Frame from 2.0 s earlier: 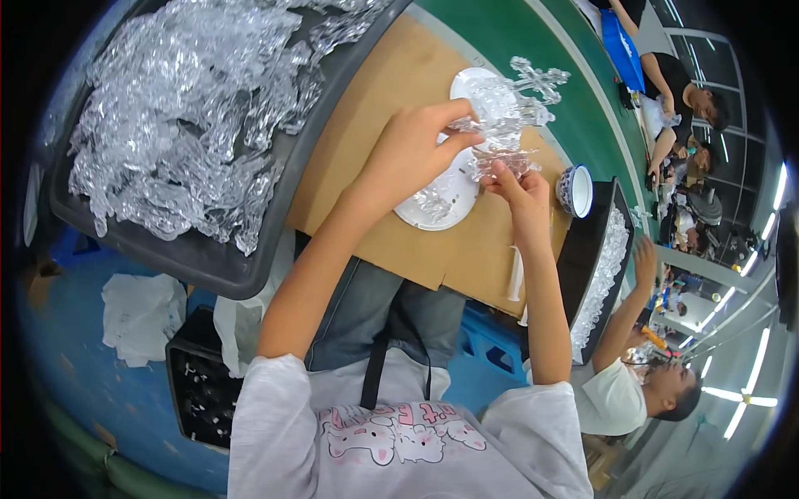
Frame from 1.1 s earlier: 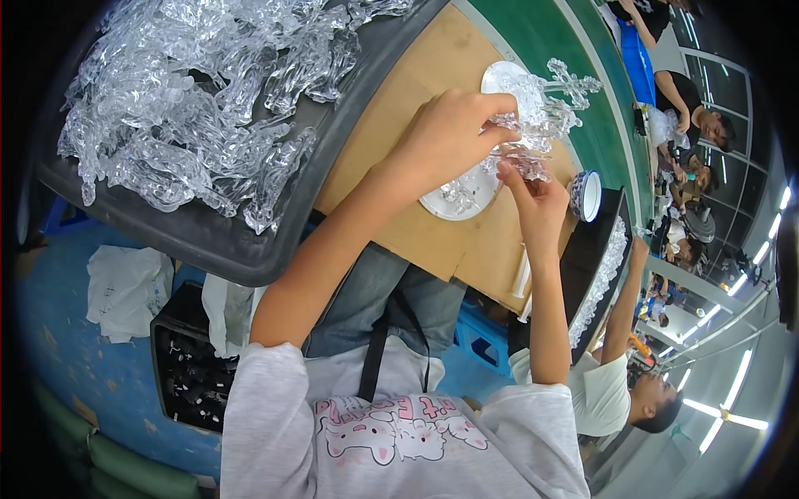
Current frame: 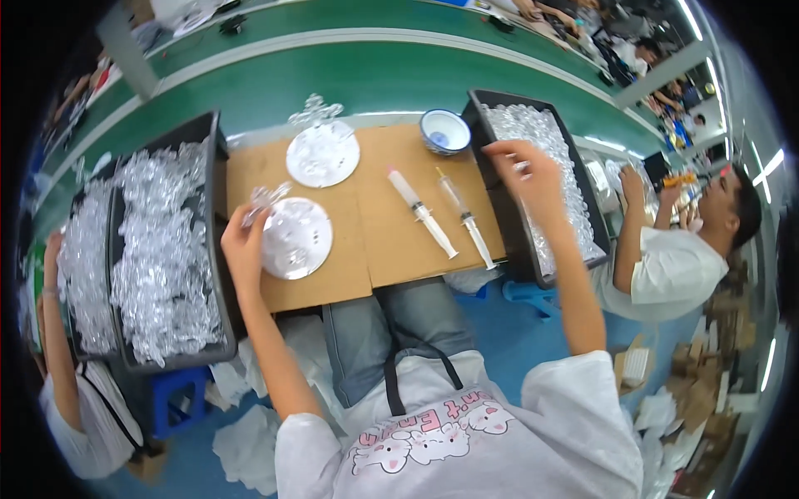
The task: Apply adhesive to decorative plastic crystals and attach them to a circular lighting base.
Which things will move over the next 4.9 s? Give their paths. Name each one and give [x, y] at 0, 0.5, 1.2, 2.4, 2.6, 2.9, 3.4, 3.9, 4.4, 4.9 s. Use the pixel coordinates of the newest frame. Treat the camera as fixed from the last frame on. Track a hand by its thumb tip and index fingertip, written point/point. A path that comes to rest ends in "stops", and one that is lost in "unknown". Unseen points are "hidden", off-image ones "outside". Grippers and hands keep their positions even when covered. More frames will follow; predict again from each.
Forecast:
small clear crystal piece: hidden [533, 196] [358, 235] [309, 227] [306, 232] [312, 226] [312, 228] stops
small clear crystal piece: hidden hidden hidden hidden hidden hidden hidden [531, 170] [440, 199] [362, 167]
left hand: [264, 211]/[260, 206] [274, 280]/[246, 261] [322, 283]/[309, 266] [317, 245]/[313, 240] [315, 248]/[310, 245] [315, 247]/[314, 243] [304, 256]/[295, 242] [322, 226]/[325, 204] [452, 190]/[444, 161] [339, 138]/[332, 98]
right hand: [500, 162]/[495, 149] [527, 204]/[529, 194] [376, 235]/[375, 223] [321, 233]/[318, 219] [315, 238]/[314, 224] [322, 235]/[324, 220] [527, 184]/[529, 174] [528, 178]/[529, 168] [464, 218]/[464, 195] [356, 177]/[359, 164]

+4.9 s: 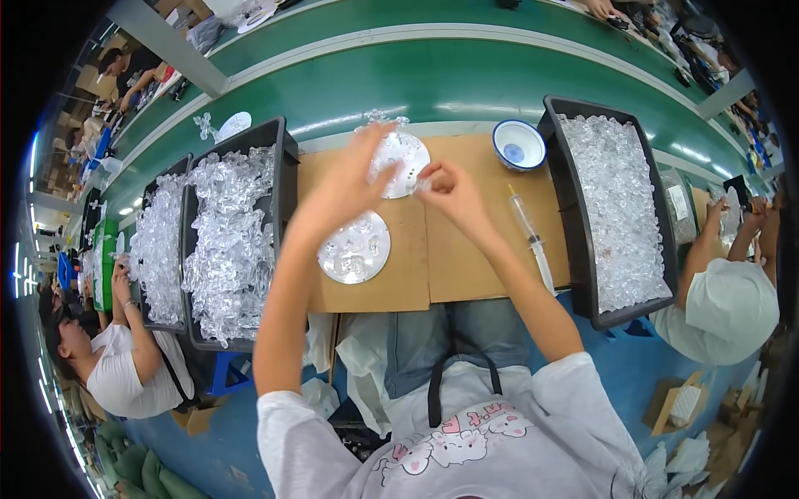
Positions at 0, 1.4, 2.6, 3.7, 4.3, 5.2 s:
white round base with crystal cross: [233, 126] [233, 126] [233, 126] [309, 100] [327, 159] [332, 174]
syringe with pink needle: hidden hidden hidden [485, 241] [478, 235] [474, 227]
small clear crystal piece: [423, 185] [413, 171] stops
left hand: [394, 162]/[385, 119] [378, 143]/[374, 133] [385, 139]/[382, 130] [280, 92]/[273, 84] [295, 144]/[295, 134] [377, 143]/[379, 128]
right hand: [417, 195]/[421, 180] [413, 178]/[420, 167] [412, 177]/[424, 171] [501, 282]/[509, 254] [498, 272]/[501, 243] [506, 255]/[492, 228]

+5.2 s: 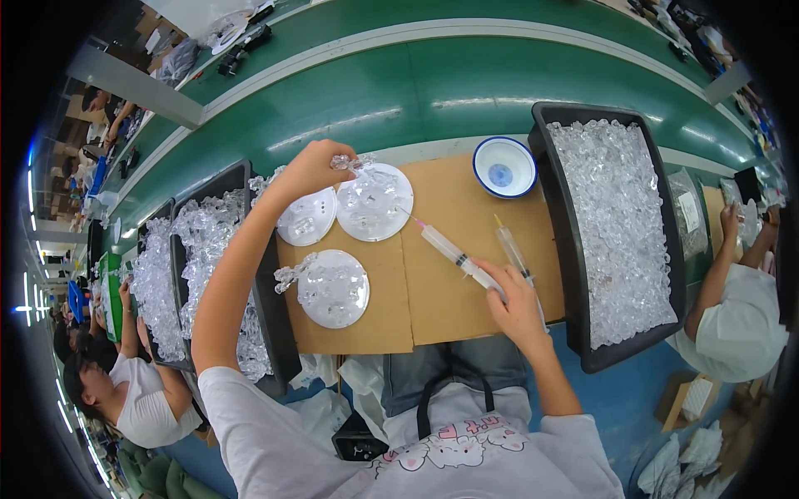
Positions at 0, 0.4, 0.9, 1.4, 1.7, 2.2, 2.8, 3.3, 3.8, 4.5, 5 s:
syringe with pink needle: [463, 261] [464, 261] [462, 255] [464, 253] [470, 243] [463, 240] [459, 226] [454, 221] [458, 221] [469, 226] [484, 262]
left hand: [353, 175]/[356, 156] [356, 175]/[355, 164] [358, 174]/[360, 163] [356, 175]/[357, 164] [353, 175]/[353, 164] [352, 175]/[351, 168] [355, 175]/[358, 165] [355, 177]/[358, 166] [380, 188]/[385, 175] [381, 185]/[383, 174] [348, 178]/[354, 152]
right hand: [498, 291]/[482, 262] [501, 291]/[484, 264] [487, 282]/[479, 254] [488, 277]/[482, 252] [492, 269]/[488, 243] [484, 261]/[479, 237] [486, 248]/[480, 226] [482, 243]/[473, 220] [488, 244]/[477, 220] [496, 251]/[488, 225] [499, 295]/[501, 267]

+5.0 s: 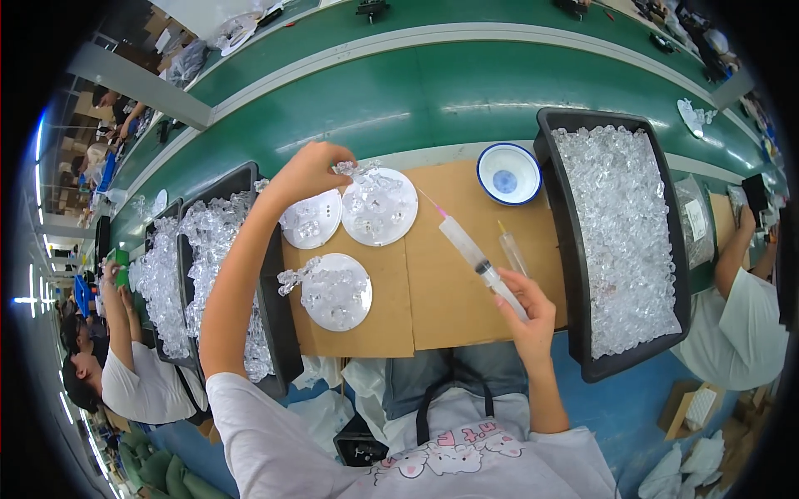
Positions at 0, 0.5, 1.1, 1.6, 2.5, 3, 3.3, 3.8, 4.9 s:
white round base with crystal cross: [380, 207] [397, 131] [396, 146] stops
syringe with pink needle: [484, 268] [486, 295] [452, 329] [438, 328] [438, 327] [438, 326] [434, 325] [432, 324] [453, 324]
clear crystal figurine: [342, 283] [342, 283] [342, 283] [342, 283] [342, 283] [342, 283] [337, 276] [326, 274] [321, 283]
small clear crystal piece: [401, 211] [419, 132] hidden hidden hidden hidden hidden hidden hidden
left hand: [350, 183]/[356, 157] [377, 98]/[378, 90] [290, 240]/[288, 216] [335, 344]/[328, 331] [355, 318]/[357, 303] [362, 320]/[357, 303] [364, 320]/[357, 302] [357, 321]/[347, 300] [363, 325]/[348, 310]
right hand: [499, 301]/[501, 273] [498, 322]/[501, 300] [476, 348]/[469, 329] [464, 345]/[452, 327] [464, 344]/[450, 326] [464, 343]/[451, 324] [463, 342]/[447, 322] [465, 343]/[447, 320] [480, 347]/[469, 322]

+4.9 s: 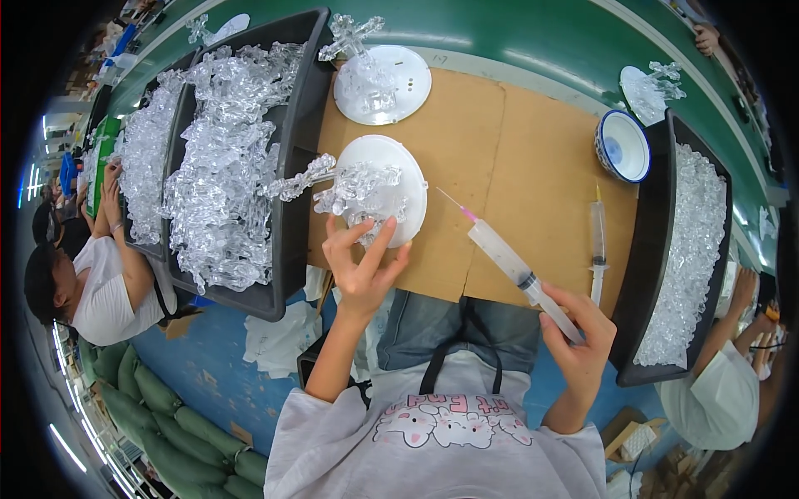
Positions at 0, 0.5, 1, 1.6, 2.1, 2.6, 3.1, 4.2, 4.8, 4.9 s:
white round base with crystal cross: [378, 191] [388, 194] [391, 196] [391, 199] [391, 204] [393, 208] [390, 209] [545, 19] [581, 27] [581, 27]
white round base with crystal cross: [231, 27] [231, 27] [231, 27] [231, 27] [231, 27] [231, 27] [231, 27] [231, 27] [231, 27] outside
syringe with pink needle: [528, 282] [520, 287] [510, 271] [509, 269] [514, 273] [514, 275] [515, 278] [559, 252] [558, 246] [556, 246]
clear crystal figurine: [370, 178] [383, 182] [386, 182] [384, 182] [387, 185] [388, 191] [385, 192] [578, 8] [617, 14] [617, 14]
left hand: [399, 246]/[393, 223] [405, 247]/[403, 225] [402, 251]/[406, 228] [402, 254]/[407, 228] [401, 260]/[407, 233] [400, 266]/[407, 240] [398, 267]/[404, 242] [511, 58]/[520, 43] outside outside
right hand: [548, 318]/[552, 287] [542, 323]/[544, 293] [535, 308]/[533, 276] [539, 305]/[534, 274] [541, 308]/[538, 277] [544, 314]/[539, 280] [548, 315]/[540, 282] [552, 284]/[572, 259] [552, 279]/[573, 256] [554, 277]/[573, 255]

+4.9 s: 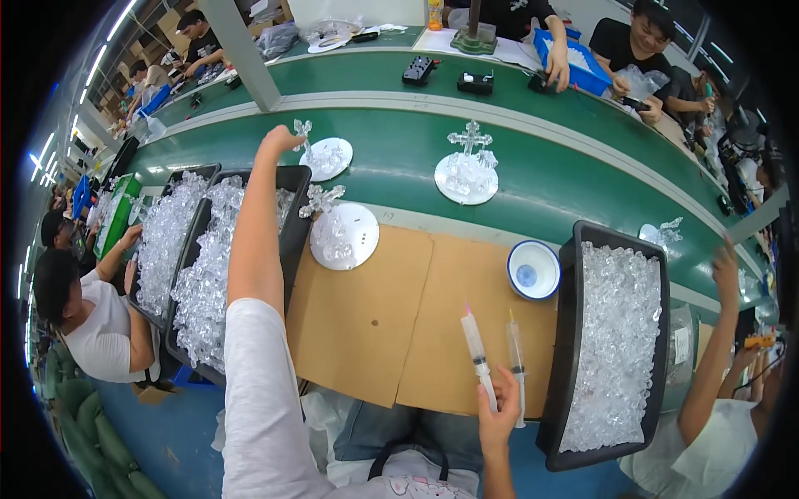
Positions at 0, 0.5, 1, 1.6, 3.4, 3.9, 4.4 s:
white round base with crystal cross: [326, 158] [334, 128] [314, 335] [332, 325] stops
syringe with pink needle: [479, 362] [489, 350] [477, 349] [451, 377] stops
clear crystal figurine: hidden hidden hidden [244, 260] [372, 296] [386, 289] [373, 297]
left hand: [307, 138]/[292, 135] [340, 96]/[334, 91] [299, 303]/[301, 290] [242, 269]/[244, 257] [350, 360]/[340, 341] stops
right hand: [483, 388]/[501, 369] [491, 378]/[504, 365] [482, 380]/[503, 352] [488, 397]/[505, 371] [376, 307]/[375, 289] [382, 297]/[394, 282] [372, 307]/[377, 287]

